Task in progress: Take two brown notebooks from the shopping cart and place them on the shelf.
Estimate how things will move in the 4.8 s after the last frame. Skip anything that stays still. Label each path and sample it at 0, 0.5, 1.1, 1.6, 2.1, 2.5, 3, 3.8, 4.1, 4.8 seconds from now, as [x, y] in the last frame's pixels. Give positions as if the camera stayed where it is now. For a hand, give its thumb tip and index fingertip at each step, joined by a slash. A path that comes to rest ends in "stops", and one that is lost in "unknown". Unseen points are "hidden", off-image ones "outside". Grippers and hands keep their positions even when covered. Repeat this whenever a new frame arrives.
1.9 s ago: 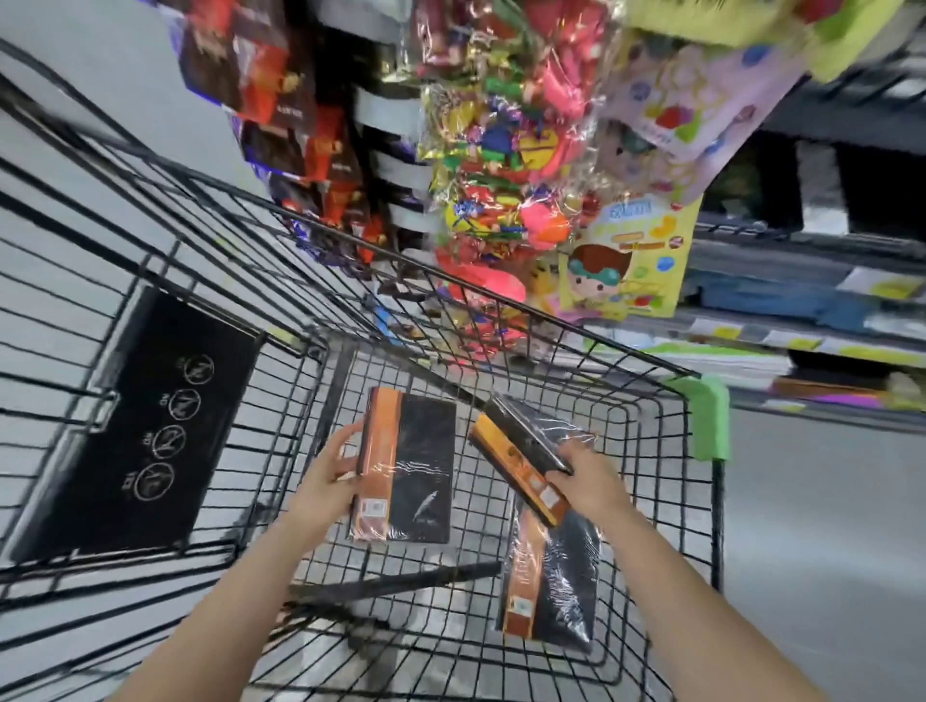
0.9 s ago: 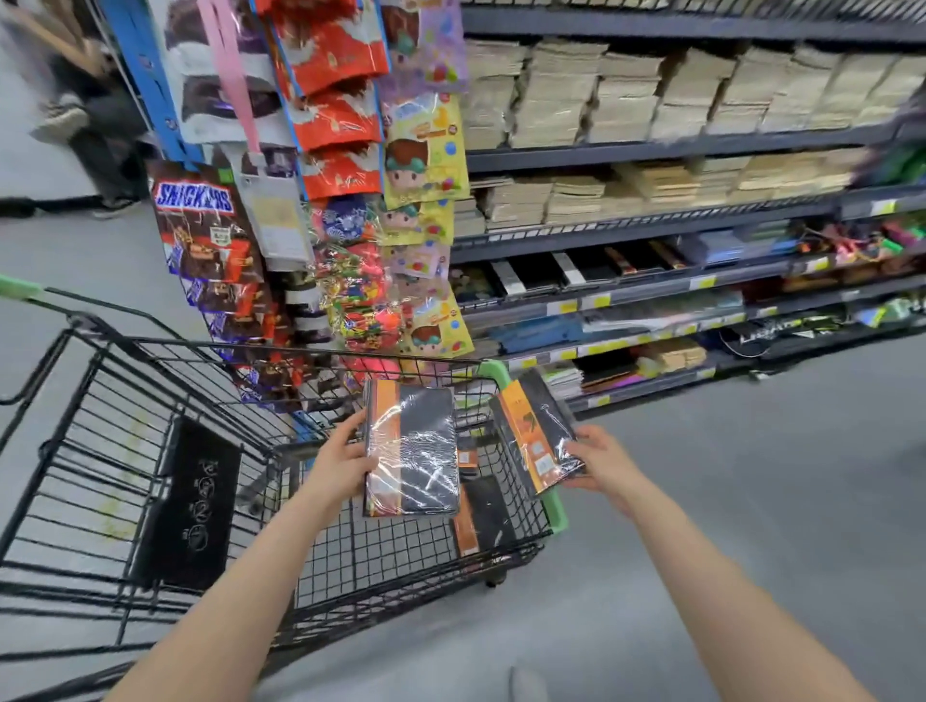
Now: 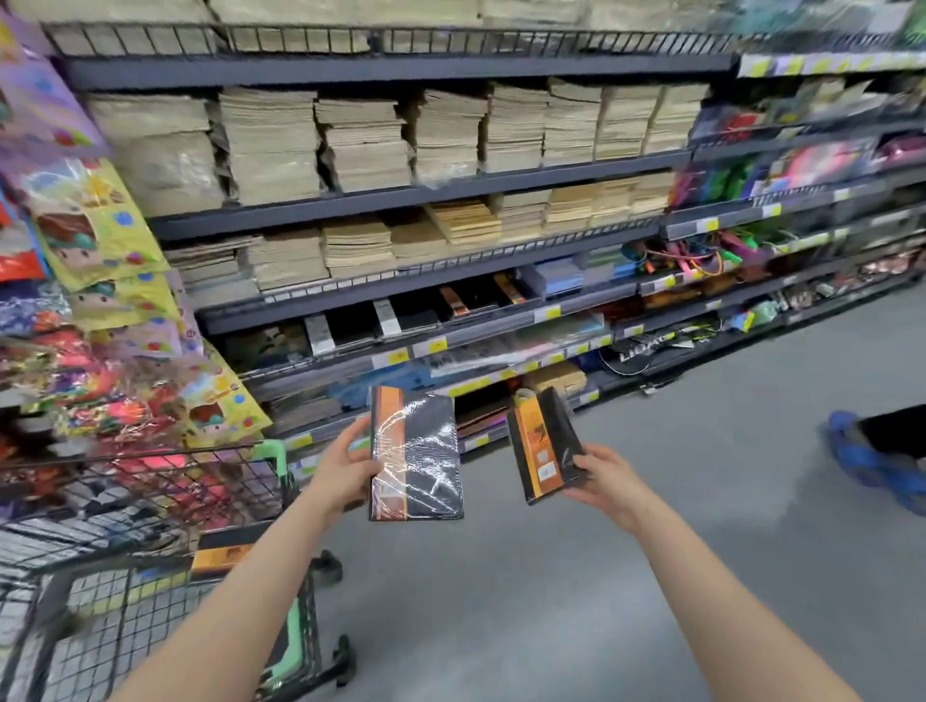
large black notebook with orange-brown band: [415, 453] [468, 367] [494, 307] [516, 304] [490, 314] [481, 318] [480, 320] [483, 317] [489, 314] [477, 298]
small black notebook with orange band: [546, 443] [573, 376] [590, 322] [582, 291] [529, 297] [519, 297] [515, 289] stops
left hand: [379, 471]/[375, 421] [446, 374]/[439, 344] [478, 313]/[470, 290] [506, 312]/[487, 291] [479, 323]/[462, 306] [469, 327]/[456, 308] [468, 330]/[455, 310] [472, 327]/[455, 310] [475, 325]/[458, 311] [448, 337]/[425, 304]
right hand: [573, 462]/[563, 447] [597, 382]/[588, 376] [614, 321]/[610, 316] [608, 282]/[603, 284] [552, 295]/[548, 299] [544, 299]/[545, 296] [524, 298]/[518, 296] [521, 311]/[513, 297] [519, 330]/[512, 328] [495, 306]/[494, 293]

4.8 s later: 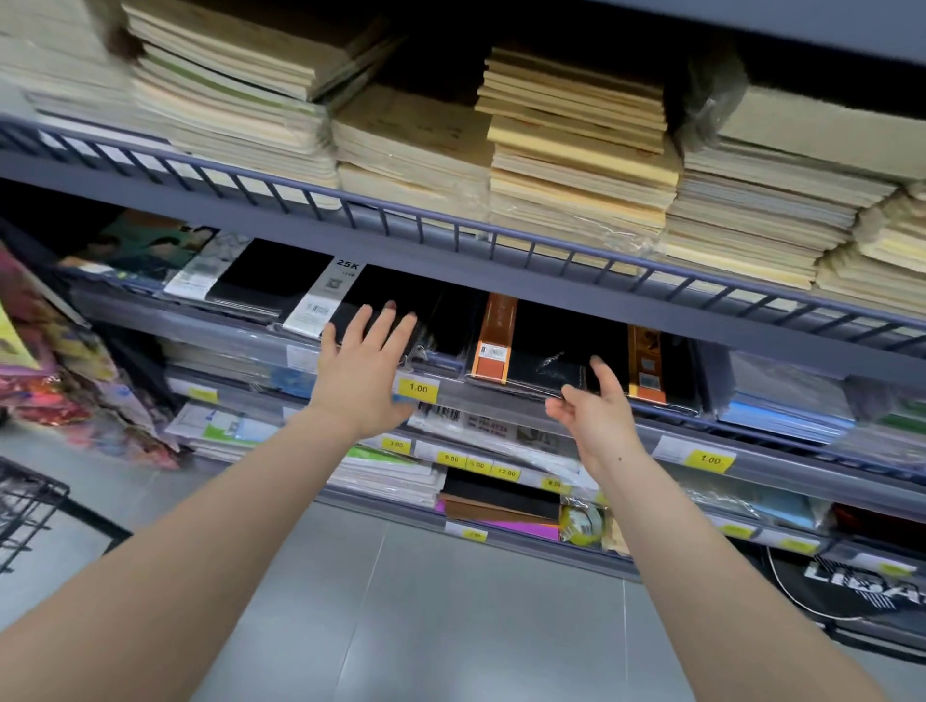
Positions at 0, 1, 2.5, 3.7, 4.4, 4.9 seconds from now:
left hand: [420, 396]/[410, 305] [474, 349]/[454, 263] unknown
right hand: [564, 389]/[589, 356] [662, 337]/[671, 284] unknown

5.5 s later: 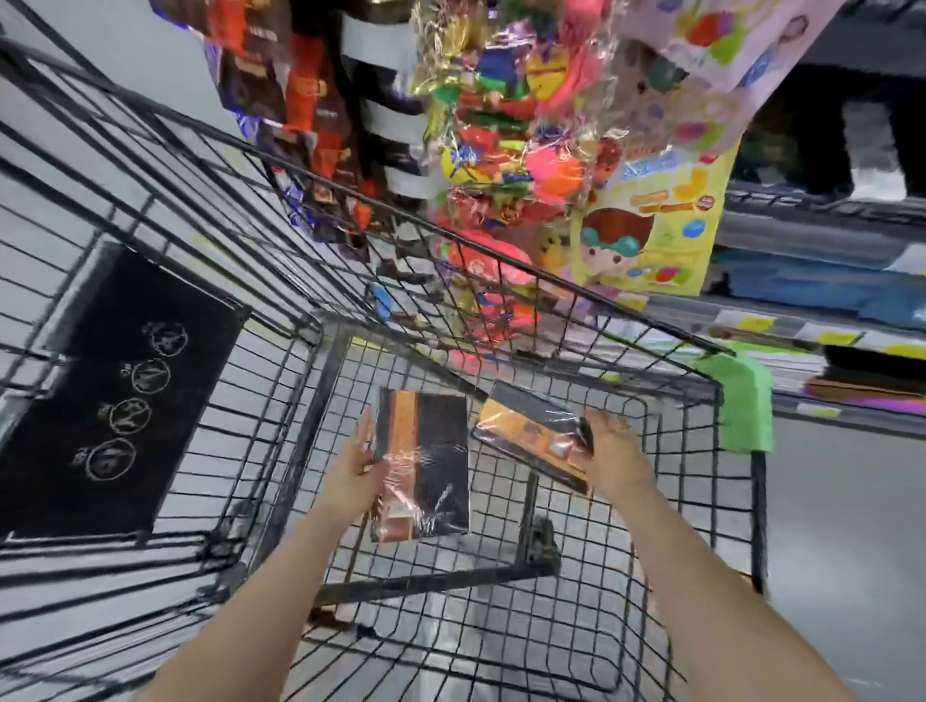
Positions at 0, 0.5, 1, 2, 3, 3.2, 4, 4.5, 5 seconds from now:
large black notebook with orange-brown band: [421, 465] [413, 477] [421, 479] outside outside outside outside outside outside
small black notebook with orange band: [534, 434] [522, 463] [522, 463] outside outside outside outside outside outside
left hand: [391, 461]/[372, 402] [382, 470]/[368, 409] [392, 470]/[380, 415] outside outside outside outside outside outside
right hand: [571, 445]/[586, 410] [552, 477]/[577, 446] [545, 485]/[555, 468] outside outside outside outside outside outside

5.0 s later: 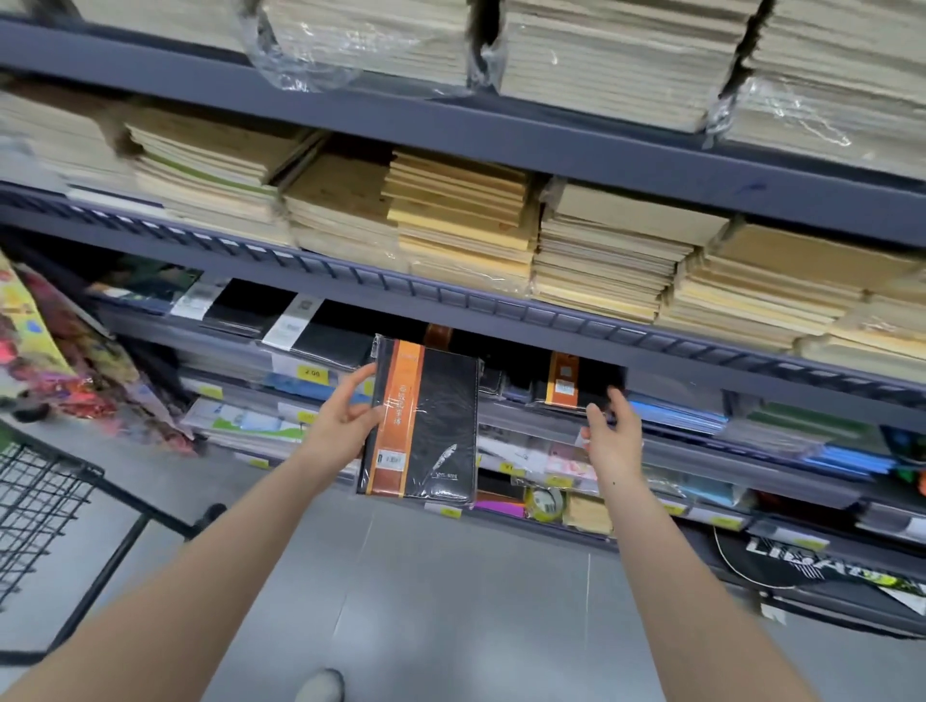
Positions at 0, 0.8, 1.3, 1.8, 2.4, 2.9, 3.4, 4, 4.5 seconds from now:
large black notebook with orange-brown band: [421, 420] [458, 390] [457, 357] stops
left hand: [383, 407]/[380, 364] [384, 376]/[379, 336] [354, 386]/[354, 339] [500, 438]/[510, 403] [535, 386]/[529, 374] [548, 396]/[531, 390] [543, 389]/[531, 397] [545, 391]/[529, 399] [552, 407]/[539, 358]
right hand: [592, 403]/[609, 384] [498, 438]/[509, 410] [486, 378]/[511, 357] [569, 423]/[585, 393] [597, 403]/[603, 383] [592, 403]/[602, 385] [588, 400]/[601, 390] [589, 404]/[605, 391] [590, 413]/[608, 382]

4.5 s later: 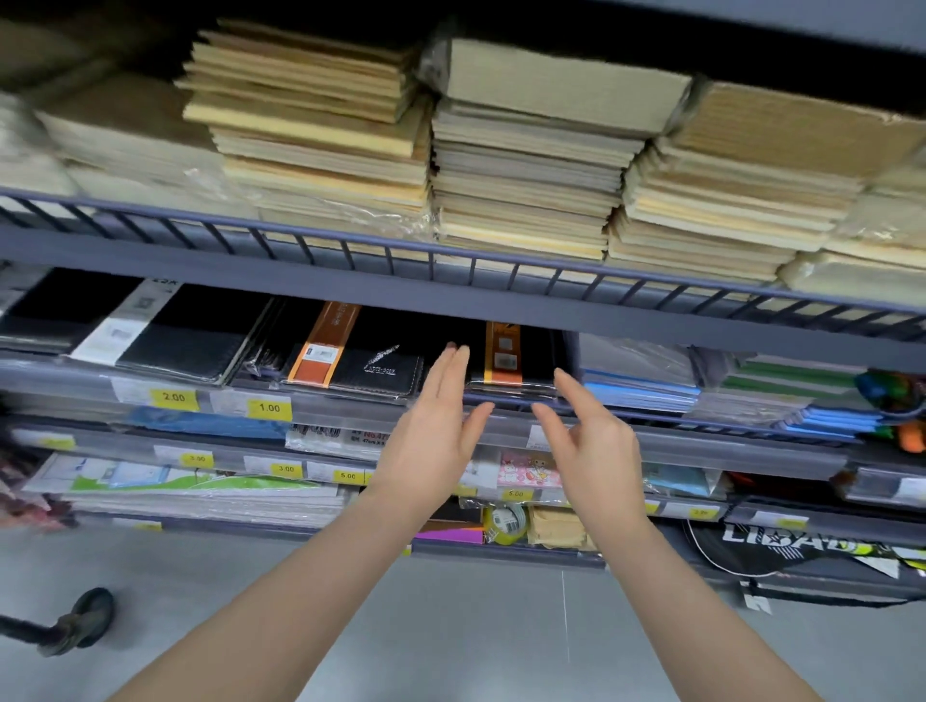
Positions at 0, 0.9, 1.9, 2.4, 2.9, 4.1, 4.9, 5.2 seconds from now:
large black notebook with orange-brown band: [362, 352] [374, 339] [378, 334] [382, 329] stops
left hand: [488, 397]/[465, 335] [336, 368]/[304, 319] [344, 361]/[294, 380] [330, 346]/[301, 373] [328, 390]/[292, 320] [138, 333]/[120, 290] [163, 338]/[136, 350] [164, 341]/[133, 353]
right hand: [538, 399]/[557, 358] [395, 376]/[435, 347] [398, 372]/[419, 384] [408, 368]/[425, 382] [388, 377]/[428, 325] [214, 346]/[260, 312] [227, 355]/[290, 339] [235, 361]/[283, 354]

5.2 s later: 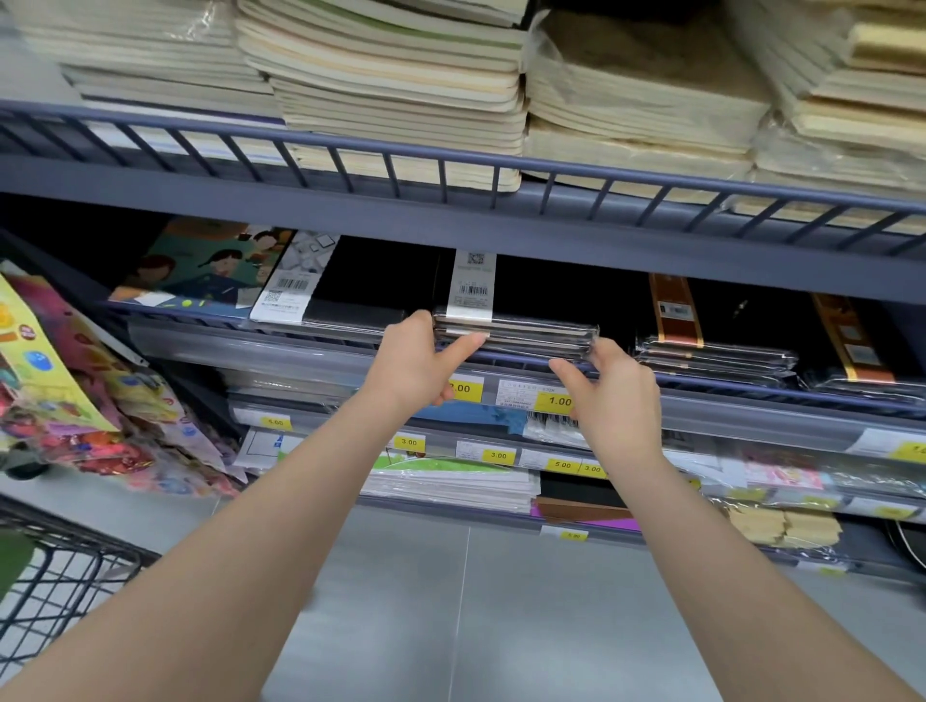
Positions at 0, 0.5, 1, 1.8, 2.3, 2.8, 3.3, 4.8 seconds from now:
left hand: [481, 330]/[439, 342] [476, 342]/[435, 340] [478, 343]/[430, 328] [472, 332]/[415, 262] [292, 308]/[232, 255] [299, 305]/[252, 320] [304, 307]/[245, 324] [291, 339]/[268, 269]
right hand: [554, 353]/[586, 344] [555, 350]/[588, 331] [557, 350]/[586, 345] [571, 351]/[618, 299] [353, 328]/[376, 267] [398, 320]/[429, 320] [384, 321]/[427, 301] [408, 343]/[434, 307]

